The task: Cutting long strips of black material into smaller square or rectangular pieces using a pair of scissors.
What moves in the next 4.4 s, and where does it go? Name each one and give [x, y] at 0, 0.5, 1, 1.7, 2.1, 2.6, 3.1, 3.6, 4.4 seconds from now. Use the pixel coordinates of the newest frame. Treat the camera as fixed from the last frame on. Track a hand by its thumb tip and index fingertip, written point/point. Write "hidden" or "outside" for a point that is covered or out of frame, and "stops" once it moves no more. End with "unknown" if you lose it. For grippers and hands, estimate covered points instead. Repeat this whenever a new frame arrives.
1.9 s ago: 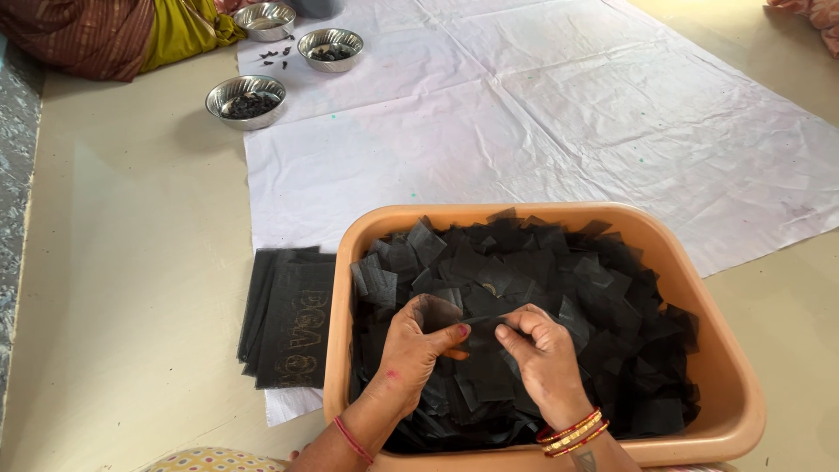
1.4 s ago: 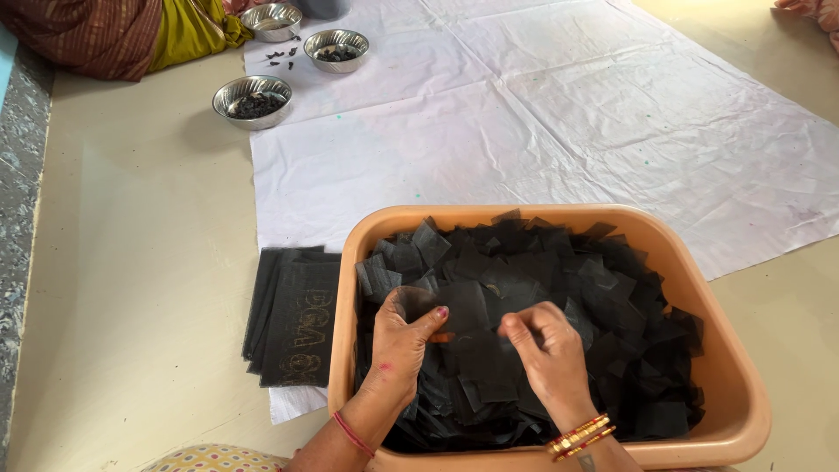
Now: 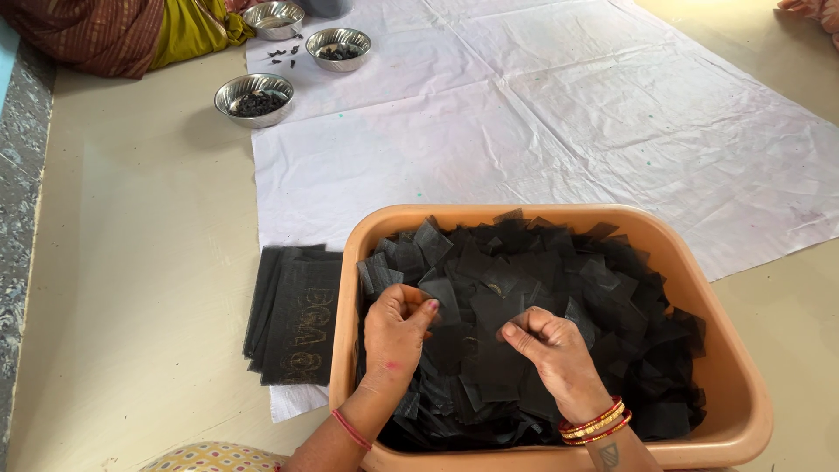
small black strip: [439, 307] [468, 344] [463, 343] [477, 342] [476, 334] [486, 329] stops
small black square piece: [496, 319] [487, 345] [491, 312] hidden hidden hidden hidden hidden hidden
left hand: [435, 301]/[430, 303] [480, 351]/[477, 344] [460, 330]/[460, 337] [475, 338]/[469, 345] [454, 313]/[456, 318] stops
right hand: [507, 330]/[503, 339] [476, 355]/[493, 355] [522, 332]/[517, 286] [483, 357]/[481, 321] [502, 338]/[504, 344] [520, 320]/[521, 318] [525, 311]/[526, 325] [524, 312]/[523, 315] [525, 312]/[521, 317]

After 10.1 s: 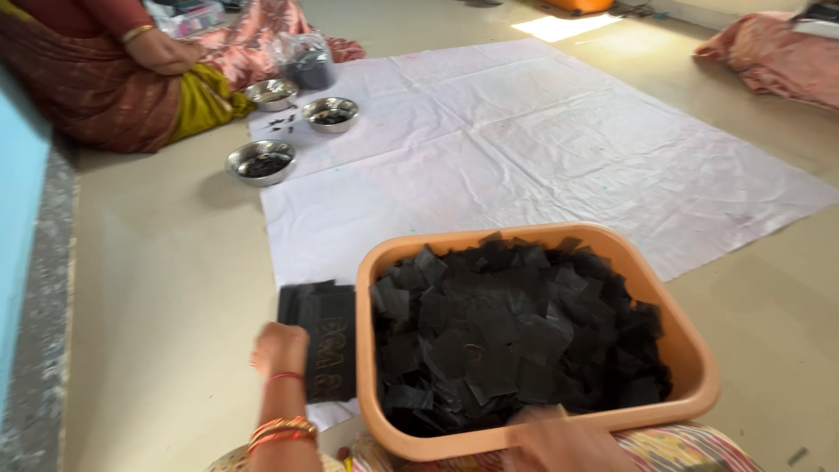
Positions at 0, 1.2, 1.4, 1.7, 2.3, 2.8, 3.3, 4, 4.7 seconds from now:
black sheet with gold lettering: [329, 346] [332, 343] [334, 343] [323, 348] [320, 347] [337, 285] [468, 330] [441, 323] [453, 329]
left hand: [288, 333]/[285, 338] [302, 348]/[298, 350] [316, 357]/[318, 364] [301, 352]/[291, 354] [339, 345]/[331, 346] [329, 296]/[328, 293] [446, 335]/[441, 309] [417, 304]/[428, 295] [407, 305]/[419, 298]
right hand: [514, 463]/[515, 442] [491, 399]/[502, 393] [492, 398]/[503, 393] [492, 397]/[503, 396] [494, 398]/[506, 394] [490, 368]/[488, 375] [502, 320]/[495, 311] [502, 310]/[489, 311] [480, 340]/[484, 307]

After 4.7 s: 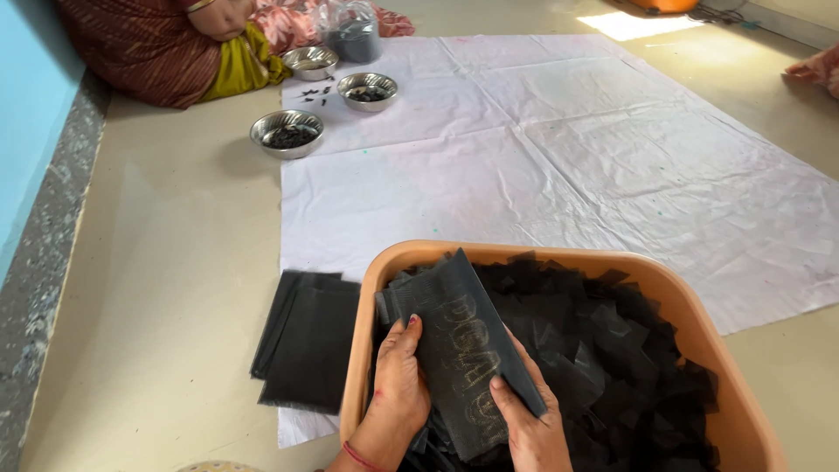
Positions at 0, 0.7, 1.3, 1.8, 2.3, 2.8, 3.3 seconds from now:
black sheet with gold lettering: [464, 354] [459, 339] [438, 344] [442, 345] [451, 347] [501, 381] [514, 394]
left hand: [415, 318]/[430, 311] [433, 322]/[442, 312] [396, 312]/[445, 311] [425, 315]/[445, 317] [433, 316]/[449, 315] [494, 362]/[508, 369] [529, 400]/[534, 388]
right hand: [494, 376]/[504, 334] [482, 390]/[495, 343] [479, 406]/[444, 361] [471, 409]/[440, 365] [467, 432]/[461, 362] [518, 356]/[516, 368] [538, 347]/[544, 357]

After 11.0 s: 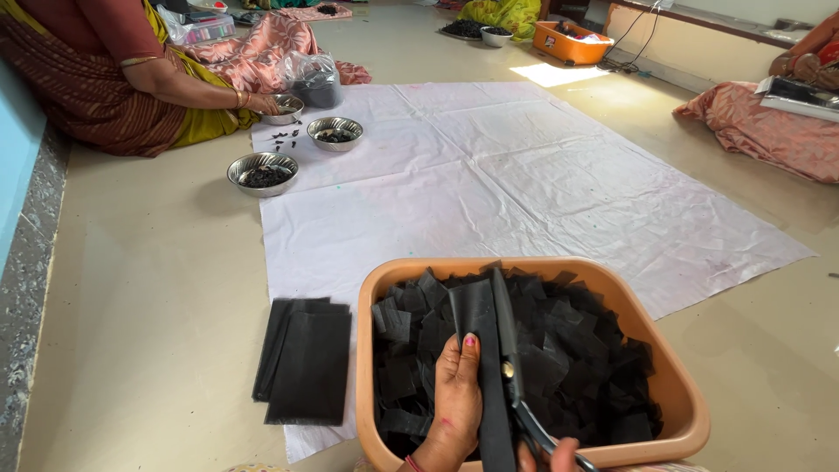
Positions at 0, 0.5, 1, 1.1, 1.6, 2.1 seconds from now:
black sheet with gold lettering: [484, 374] [480, 371] [489, 383] [492, 382] [491, 352] [482, 365]
left hand: [470, 336]/[487, 344] [459, 327]/[473, 330] [474, 343]/[492, 350] [475, 348]/[493, 354] [491, 357]/[493, 378] [464, 353]/[479, 353]

